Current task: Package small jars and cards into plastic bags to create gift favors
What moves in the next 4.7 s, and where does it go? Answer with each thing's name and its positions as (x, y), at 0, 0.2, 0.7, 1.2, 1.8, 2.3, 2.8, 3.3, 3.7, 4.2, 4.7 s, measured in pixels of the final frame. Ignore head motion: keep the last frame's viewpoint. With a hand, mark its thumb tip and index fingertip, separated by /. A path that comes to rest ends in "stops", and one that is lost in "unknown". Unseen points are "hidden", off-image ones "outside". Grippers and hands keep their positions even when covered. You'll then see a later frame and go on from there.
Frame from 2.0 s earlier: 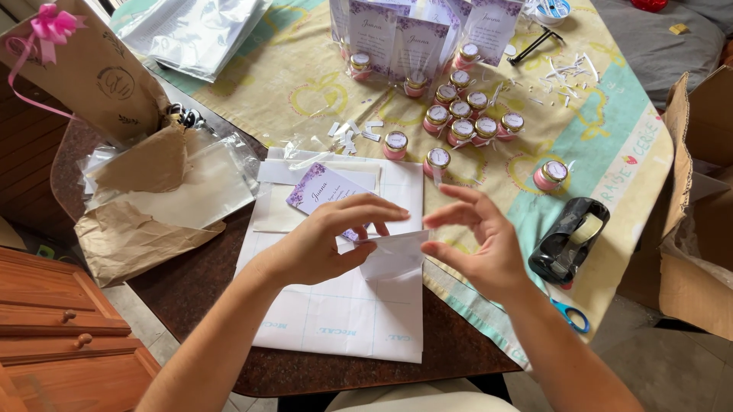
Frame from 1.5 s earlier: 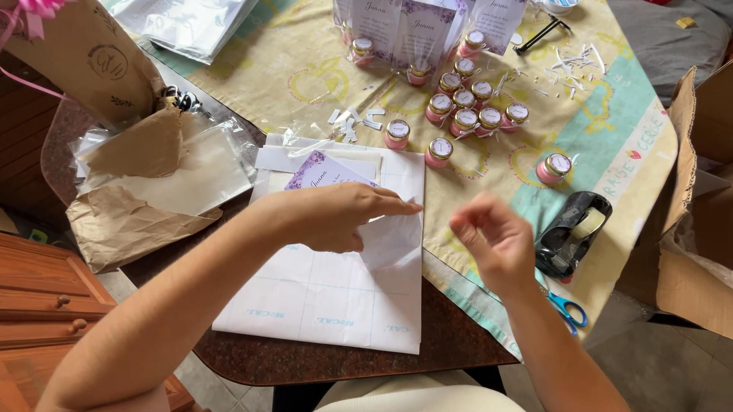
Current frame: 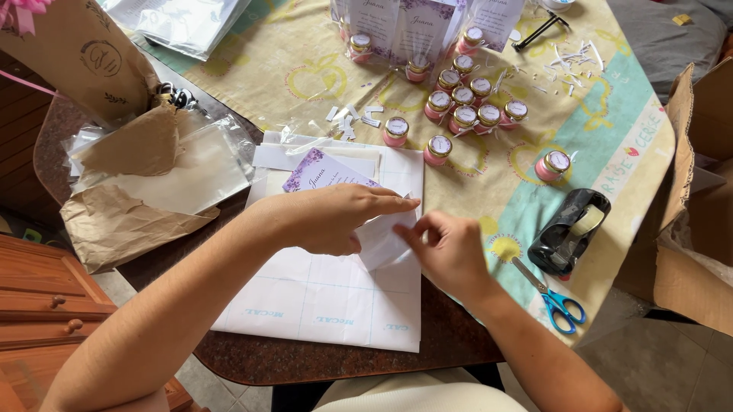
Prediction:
clear favor bag with card and jar: (387, 240) (386, 240) (391, 239) (391, 239) (509, 108) (566, 74) (560, 66) stops
left hand: (353, 244)/(412, 203) (358, 245)/(418, 206) (343, 293)/(344, 259) (346, 332)/(347, 322) (358, 288)/(347, 282) (361, 275)/(351, 271) (361, 272)/(353, 268) (362, 274)/(352, 270) (338, 222)/(350, 222) (360, 235)/(359, 216) (348, 214)/(355, 216)
right hand: (395, 229)/(416, 240) (386, 237)/(403, 244) (402, 232)/(424, 259) (365, 207)/(429, 234) (553, 70)/(558, 88) (591, 38)/(593, 46) (600, 25)/(597, 29) (576, 112)/(561, 102) (588, 163)/(585, 160) (442, 279)/(439, 271) (442, 281)/(439, 277)

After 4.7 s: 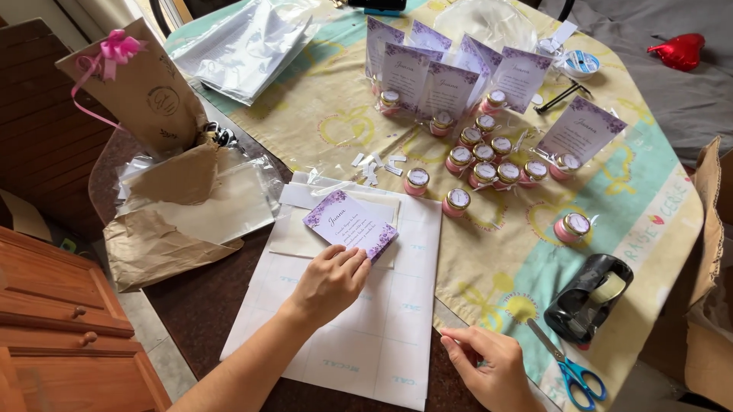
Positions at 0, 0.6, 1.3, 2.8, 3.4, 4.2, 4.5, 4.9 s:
purple floral card: (349, 225) (353, 233) (418, 323) stops
small white sticker label: hidden hidden hidden (399, 162) (392, 252) (413, 295) (411, 297) (411, 304)
left hand: (358, 261)/(365, 263) (365, 273)/(375, 270) (322, 255)/(323, 263) (348, 262)/(342, 276) (376, 265)/(401, 251) (409, 306)/(412, 296) (407, 311)/(411, 298) (411, 319)/(408, 302)
right hand: (446, 340)/(443, 335) (446, 336)/(443, 332) (396, 381)/(412, 373) (403, 162)/(402, 163) (393, 263)/(398, 268) (412, 292)/(415, 291) (415, 306)/(416, 293) (416, 318)/(415, 306)

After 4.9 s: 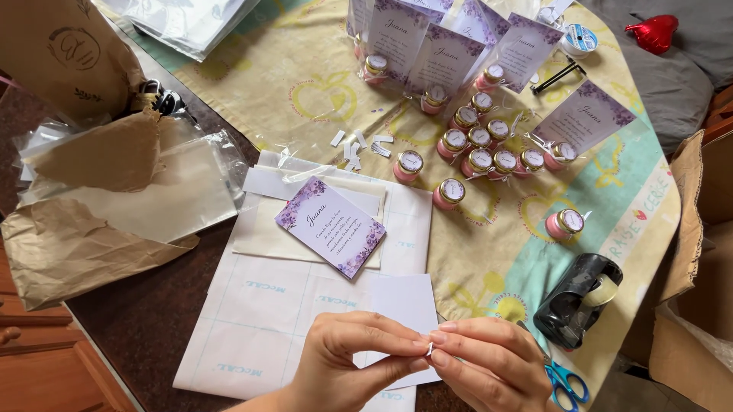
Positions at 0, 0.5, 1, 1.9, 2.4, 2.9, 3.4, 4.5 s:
left hand: (430, 367)/(429, 349) (430, 369)/(429, 351) (431, 370)/(431, 352) (432, 371)/(431, 353) (433, 371)/(430, 352) (433, 373)/(430, 353) (433, 373)/(430, 353) (420, 351)/(423, 339)
right hand: (434, 364)/(435, 353) (434, 365)/(434, 355) (438, 367)/(436, 355) (439, 367)/(435, 357) (438, 368)/(435, 356) (437, 367)/(436, 359) (438, 367)/(435, 358) (429, 344)/(427, 332)

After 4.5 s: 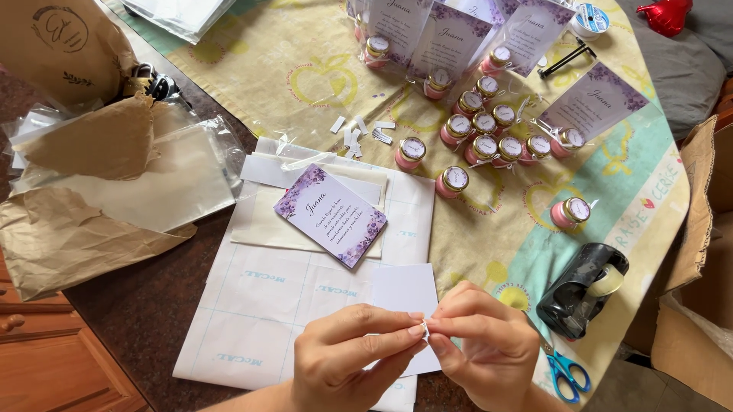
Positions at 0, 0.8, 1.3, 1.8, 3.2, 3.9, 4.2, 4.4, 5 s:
small white sticker label: (425, 330) (424, 327) (425, 325) (425, 321) (423, 322) (422, 319) stops
left hand: (420, 345)/(423, 332) (414, 342)/(424, 329) (417, 342)/(424, 329) (417, 338)/(422, 327) (415, 337)/(422, 327) (410, 333)/(422, 324) (408, 331)/(420, 322) (408, 330)/(420, 320) (417, 324)/(415, 315)
right hand: (429, 337)/(428, 324) (427, 331)/(427, 322) (426, 330)/(426, 321) (426, 325)/(427, 320) (424, 326)/(424, 321) (423, 324)/(425, 320) (423, 320)/(425, 316) stops

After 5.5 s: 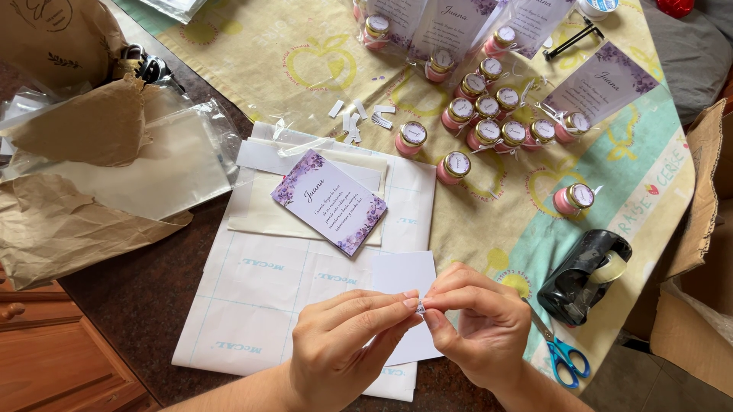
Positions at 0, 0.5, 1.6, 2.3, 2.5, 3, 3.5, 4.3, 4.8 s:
small white sticker label: (419, 307) (420, 306) (419, 305) (420, 307) (385, 267) (319, 196) (340, 214) (425, 350) (422, 354)
sticker backing strip: hidden hidden hidden (424, 307) (414, 296) hidden hidden hidden hidden
left hand: (417, 318)/(417, 306) (417, 317)/(416, 305) (414, 313)/(416, 303) (415, 313)/(413, 294) (378, 280)/(375, 256) (312, 199)/(310, 180) (334, 214)/(336, 189) (393, 395)/(401, 362) outside/(414, 352)
right hand: (422, 308)/(425, 307) (423, 306)/(424, 307) (421, 303)/(423, 305) (427, 306)/(430, 314) (433, 292)/(437, 299) (366, 94)/(360, 75) (341, 256)/(347, 254) (438, 347)/(439, 353) (427, 346)/(429, 353)

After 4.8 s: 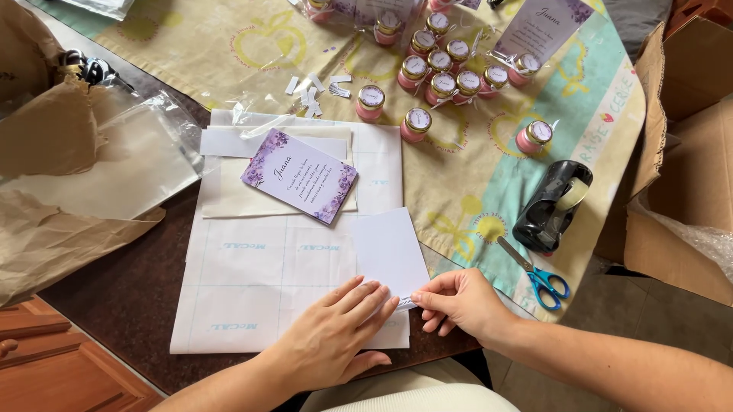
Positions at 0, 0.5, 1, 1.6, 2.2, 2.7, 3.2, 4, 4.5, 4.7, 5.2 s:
purple floral card: (389, 257) (389, 257) (389, 257) (396, 267) (391, 237) stops
empty clear plastic bag: hidden hidden hidden hidden hidden (126, 164) (137, 164) (147, 153) (216, 168) (329, 257) (403, 225)
left hand: (394, 361)/(395, 300) (393, 363)/(393, 302) (390, 360)/(393, 301) (389, 363)/(394, 299) (294, 295)/(289, 275) (178, 222)/(122, 188) (179, 220)/(116, 184) (182, 221)/(108, 183) (205, 229)/(125, 167) (322, 210)/(303, 144) (373, 214)/(357, 196)
right hand: (411, 296)/(414, 303) (416, 347)/(397, 306) (407, 344)/(403, 293) (418, 272)/(422, 243) (352, 105)/(356, 82) (193, 116)/(186, 114) (150, 159)/(174, 139) (203, 86)/(205, 89) (263, 104)/(243, 98) (340, 187)/(317, 175) (426, 241)/(418, 199)

